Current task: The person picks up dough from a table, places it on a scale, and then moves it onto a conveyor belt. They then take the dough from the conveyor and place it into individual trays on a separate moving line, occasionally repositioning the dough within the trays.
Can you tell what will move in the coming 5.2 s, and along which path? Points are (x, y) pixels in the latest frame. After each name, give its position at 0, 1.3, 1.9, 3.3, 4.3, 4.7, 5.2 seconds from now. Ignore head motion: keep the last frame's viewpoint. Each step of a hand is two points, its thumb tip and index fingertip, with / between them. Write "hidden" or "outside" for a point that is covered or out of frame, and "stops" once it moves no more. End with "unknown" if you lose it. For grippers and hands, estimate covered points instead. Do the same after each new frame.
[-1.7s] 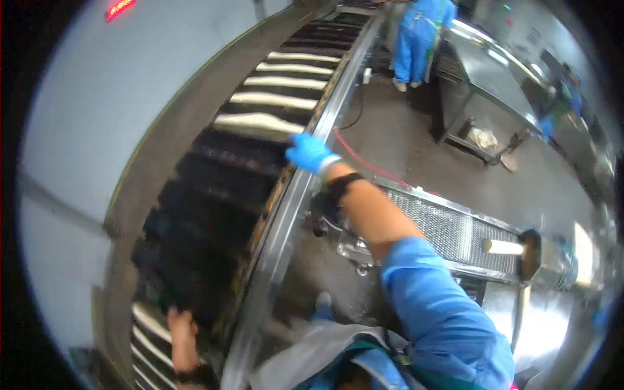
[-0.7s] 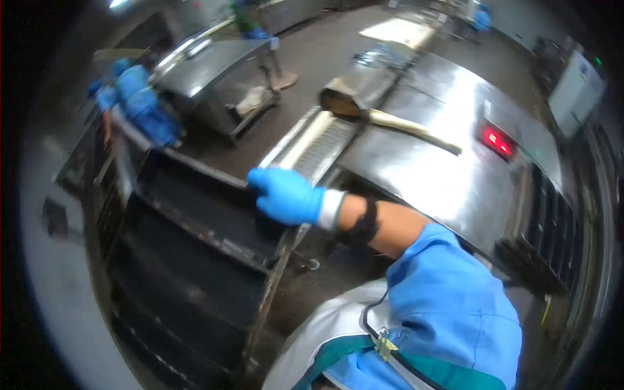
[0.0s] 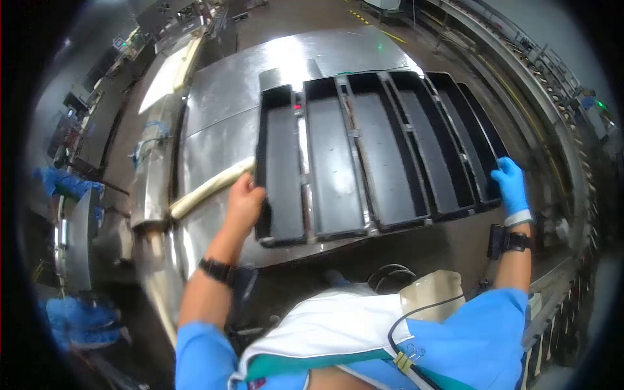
black five-slot baking tray: (375, 156) (316, 162) stops
long pale dough log: (210, 188) (197, 216) outside outside stops
long pale dough log: (161, 307) (180, 367) outside outside outside hidden hidden
long pale dough log: hidden (192, 246) (192, 246) outside outside stops
long pale dough log: hidden hidden hidden outside (149, 337) hidden outside
left hand: (262, 189)/(256, 191) (204, 389)/outside unknown
right hand: (494, 174)/(496, 166) (235, 219)/(237, 207) outside unknown

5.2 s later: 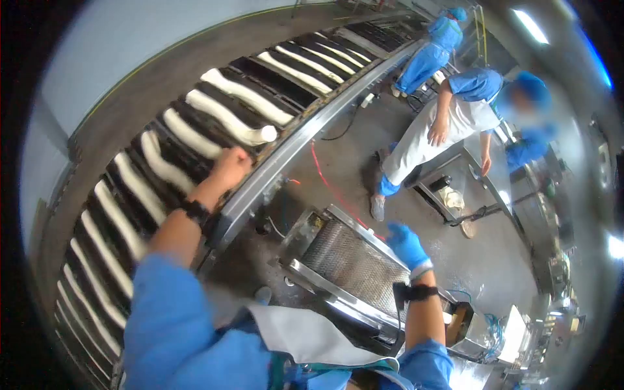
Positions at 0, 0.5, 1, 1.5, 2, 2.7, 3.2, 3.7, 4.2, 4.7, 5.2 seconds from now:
long pale dough log: (226, 119) (204, 135) (99, 200) (99, 200) (99, 200) hidden hidden hidden hidden hidden hidden
long pale dough log: (249, 96) (249, 96) (249, 96) (157, 168) (144, 204) hidden hidden hidden hidden hidden hidden
long pale dough log: (447, 318) (451, 323) (471, 290) (152, 163) (152, 163) hidden hidden hidden hidden hidden hidden
long pale dough log: hidden hidden hidden hidden hidden (454, 323) (457, 331) outside outside outside (432, 379)
left hand: (249, 162)/(245, 159) (241, 157)/(237, 151) (217, 165)/(216, 146) (181, 158)/(177, 159) (149, 158)/(144, 156) (154, 154)/(151, 149) (212, 166)/(210, 153) (405, 386)/(415, 389) outside (381, 325)/(388, 312) (259, 287)/(258, 268)
right hand: (389, 238)/(390, 226) (422, 314)/(427, 311) (527, 247)/(529, 231) (369, 220)/(369, 197) (440, 315)/(438, 312) (408, 317)/(416, 310) (423, 313)/(425, 307) outside outside (446, 378)/(449, 380) outside

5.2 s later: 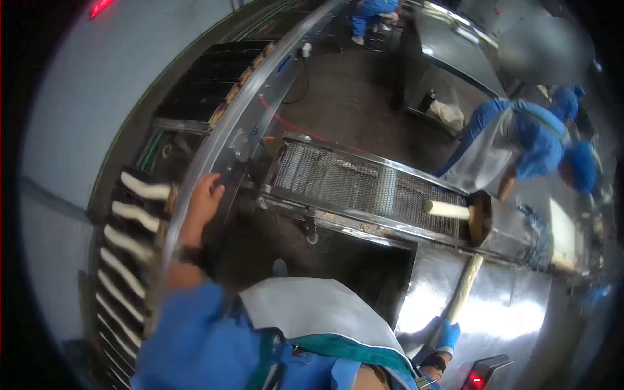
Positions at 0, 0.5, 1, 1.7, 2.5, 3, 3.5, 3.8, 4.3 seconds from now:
black five-slot baking tray: (215, 86) (215, 86) (195, 125) (188, 135) (189, 126) (186, 136) (186, 136) (188, 131) (178, 143)
long pale dough log: (464, 288) (208, 137) (154, 159) (147, 172) stops
long pale dough log: (449, 210) (433, 201) (414, 191) (335, 100) (162, 153) stops
long pale dough log: hidden hidden hidden hidden (434, 201) (429, 192) (216, 87) (179, 136) (179, 136)
left hand: (222, 190)/(218, 176) (181, 161)/(184, 158) (176, 167)/(168, 160) (189, 178)/(185, 183) (191, 170)/(185, 176) (187, 176)/(181, 185) (187, 173)/(183, 181) (185, 172)/(182, 178) (181, 167)/(178, 166)
right hand: (447, 319)/(450, 321) (262, 150)/(272, 133) (314, 156)/(319, 146) (299, 81)/(304, 76) (384, 172)/(384, 168) (414, 183)/(421, 185) (226, 64)/(230, 49) (258, 113)/(258, 96) (426, 294)/(424, 293)

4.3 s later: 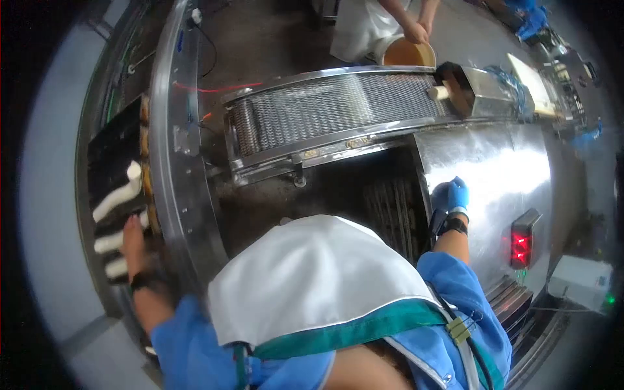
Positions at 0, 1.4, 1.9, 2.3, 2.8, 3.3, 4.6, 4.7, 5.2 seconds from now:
black five-slot baking tray: (119, 195) (128, 271) (120, 287) (121, 280) (123, 276) (120, 279) (132, 276) stops
long pale dough log: (119, 195) (123, 269) stops
long pale dough log: (439, 93) (378, 39) (118, 236) stops
long pale dough log: hidden hidden hidden hidden (428, 99) (384, 17) (114, 202) stops
left hand: (137, 218)/(133, 218) (148, 255)/(148, 252) (155, 254)/(159, 256) (158, 250)/(160, 252) (157, 249)/(159, 253) (155, 245)/(155, 248) (150, 146)/(153, 141) (180, 125)/(183, 125) (174, 171)/(178, 169)
right hand: (453, 182)/(450, 181) (397, 7)/outside (98, 238)/(80, 203) (346, 93)/(340, 78) (431, 100)/(429, 93) outside (460, 208)/(474, 201) (460, 205)/(474, 198) (459, 158)/(471, 148)

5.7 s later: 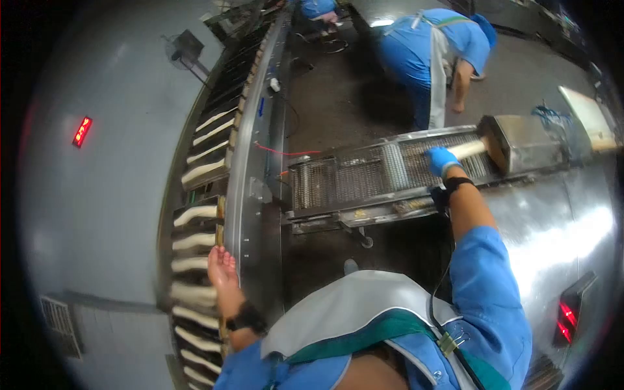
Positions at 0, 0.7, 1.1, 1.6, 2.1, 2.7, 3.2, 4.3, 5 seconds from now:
long pale dough log: (466, 150) (481, 202) (509, 317) (560, 288) (523, 237) (547, 245) (533, 231) (527, 234) (326, 216)
long pale dough log: hidden hidden hidden (523, 178) (523, 178) (523, 178) (462, 158) (347, 150) (177, 333)
left hand: (213, 248)/(216, 248) (244, 183)/(253, 180) (294, 152)/(300, 152) (321, 135)/(328, 134) (310, 156)/(311, 155) (341, 164)/(342, 163) (415, 160)/(409, 145) (338, 133)/(347, 132) (200, 314)/(197, 317)
right hand: (433, 162)/(427, 157) (480, 259)/(485, 256) (501, 357)/(496, 367) (547, 272)/(547, 273) (502, 239)/(508, 223) (525, 288)/(545, 281) (508, 284)/(531, 275) (520, 283)/(529, 278) (337, 258)/(330, 216)

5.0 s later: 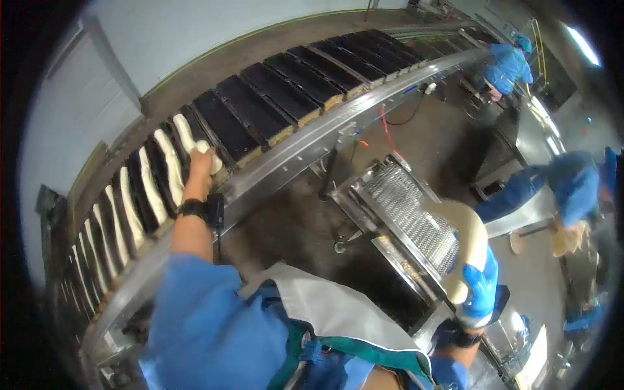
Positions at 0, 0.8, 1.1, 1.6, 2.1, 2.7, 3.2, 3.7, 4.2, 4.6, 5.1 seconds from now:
black five-slot baking tray: (249, 112) (249, 112) (249, 112) (242, 117) (261, 103) (278, 101) (278, 98) (287, 95) (295, 95) (280, 100) (253, 109)
long pale dough log: (468, 239) (202, 141) (195, 144) (240, 113) stops
long pale dough log: (192, 143) (115, 215) stops
long pale dough log: hidden hidden (446, 231) (401, 125) (262, 102) stops
long pale dough log: hidden hidden hidden hidden (453, 241) (474, 267) (383, 92) (294, 89) stops
long pale dough log: hidden hidden hidden hidden hidden hidden hidden hidden hidden (481, 272) (396, 113)
left hand: (212, 146)/(203, 144) (216, 156)/(221, 157) (203, 163)/(204, 156) (224, 179)/(220, 177) (243, 158)/(239, 157) (261, 147)/(255, 146) (271, 144)/(264, 143) (271, 140)/(265, 139) (269, 141)/(266, 140) (246, 152)/(244, 140) (231, 164)/(225, 158)
right hand: (469, 272)/(467, 240) (443, 211)/(445, 205) (444, 230)/(449, 226) (448, 111)/(459, 103) (365, 167)/(365, 157) (464, 256)/(466, 257) (443, 101)/(450, 88) (416, 193)/(421, 182) (473, 275)/(474, 273) (478, 264)/(478, 268) (454, 109)/(456, 100)

